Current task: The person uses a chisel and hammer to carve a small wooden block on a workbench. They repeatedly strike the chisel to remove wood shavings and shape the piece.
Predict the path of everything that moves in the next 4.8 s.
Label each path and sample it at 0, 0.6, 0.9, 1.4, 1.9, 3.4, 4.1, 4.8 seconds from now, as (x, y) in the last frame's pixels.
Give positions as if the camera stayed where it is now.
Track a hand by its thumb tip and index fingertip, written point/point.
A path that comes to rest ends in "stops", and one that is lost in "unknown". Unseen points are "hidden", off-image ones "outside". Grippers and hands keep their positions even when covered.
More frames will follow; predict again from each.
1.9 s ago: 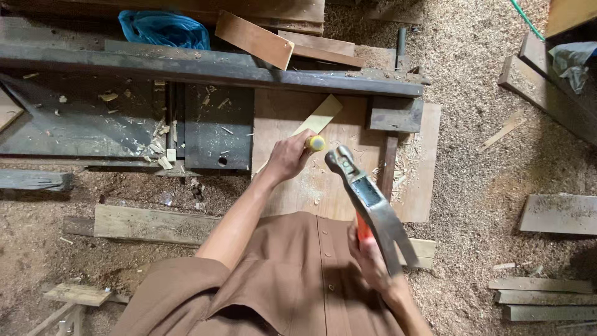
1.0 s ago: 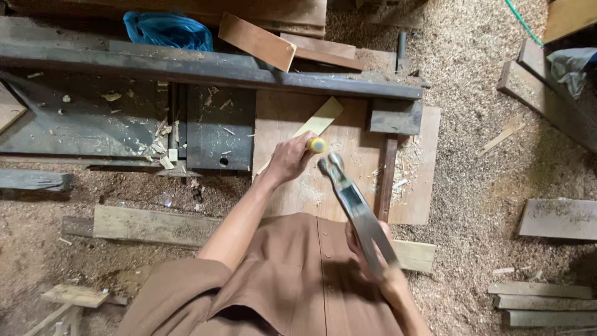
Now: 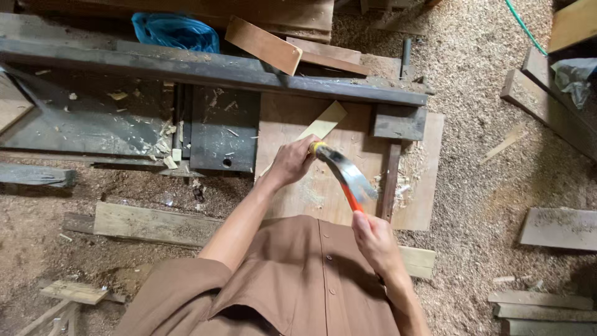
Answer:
claw hammer with orange handle: (352, 194) (357, 194) (348, 195) (350, 196) (376, 190) (382, 195) (386, 189) (355, 179)
yellow-handled chisel: (315, 148) (317, 149) (315, 147) (312, 151) (314, 149) (336, 137) (346, 144) (336, 127)
left hand: (319, 154)/(319, 148) (318, 154)/(318, 142) (319, 152)/(320, 146) (318, 152)/(318, 145) (317, 155)/(315, 148) (347, 141)/(344, 139) (352, 144)/(354, 137) (349, 129)/(336, 134)
right hand: (360, 215)/(359, 238) (363, 222)/(357, 238) (354, 215)/(353, 239) (364, 213)/(355, 240) (382, 212)/(372, 237) (385, 216)/(368, 241) (384, 214)/(364, 231) (364, 211)/(358, 230)

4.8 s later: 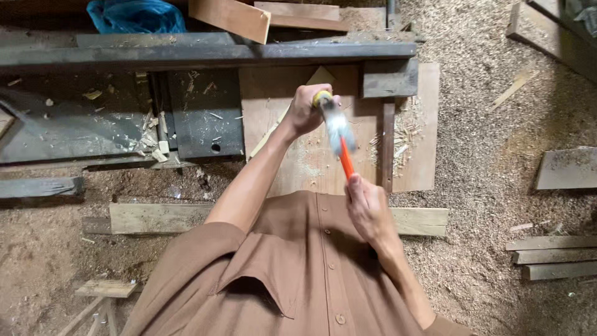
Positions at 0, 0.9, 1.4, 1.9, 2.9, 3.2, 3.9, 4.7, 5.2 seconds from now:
claw hammer with orange handle: (344, 152) (342, 157) (364, 153) (354, 165) (352, 150) (382, 163) (370, 148) (355, 160) (353, 161)
yellow-handled chisel: (321, 99) (316, 106) (317, 102) (312, 102) (323, 109) (319, 105) (286, 98) (297, 113) (287, 110)
pale narrow wooden strip: (286, 114) (286, 114) (286, 114) (286, 114) (286, 114) (286, 114) (302, 118) (290, 109) (290, 109)
left hand: (335, 100)/(322, 106) (336, 99)/(322, 107) (327, 104)/(320, 105) (332, 103)/(321, 107) (337, 114)/(333, 111) (334, 102)/(322, 106) (311, 96)/(301, 107) (313, 112)/(312, 116) (306, 108)/(299, 116)
right hand: (356, 184)/(354, 204) (355, 179)/(353, 209) (369, 181)/(359, 210) (369, 188)/(356, 212) (364, 174)/(354, 204) (378, 185)/(363, 204) (380, 176)/(358, 195) (368, 186)/(355, 211) (360, 192)/(363, 218)

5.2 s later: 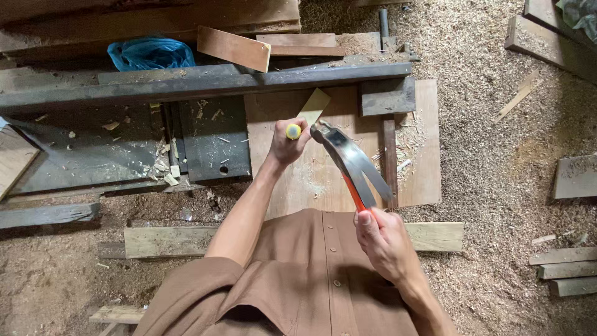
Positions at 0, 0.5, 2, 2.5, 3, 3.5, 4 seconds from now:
claw hammer with orange handle: (354, 181) (341, 181) (316, 183) (326, 175) (345, 182) (342, 180) (343, 172)
yellow-handled chisel: (293, 132) (295, 133) (308, 140) (300, 136) stops
right hand: (361, 212)/(366, 237) (344, 207)/(345, 224) (332, 207)/(340, 231) (342, 204)/(352, 230) (362, 212)/(360, 236) (349, 204)/(352, 229) (349, 193)/(348, 217)

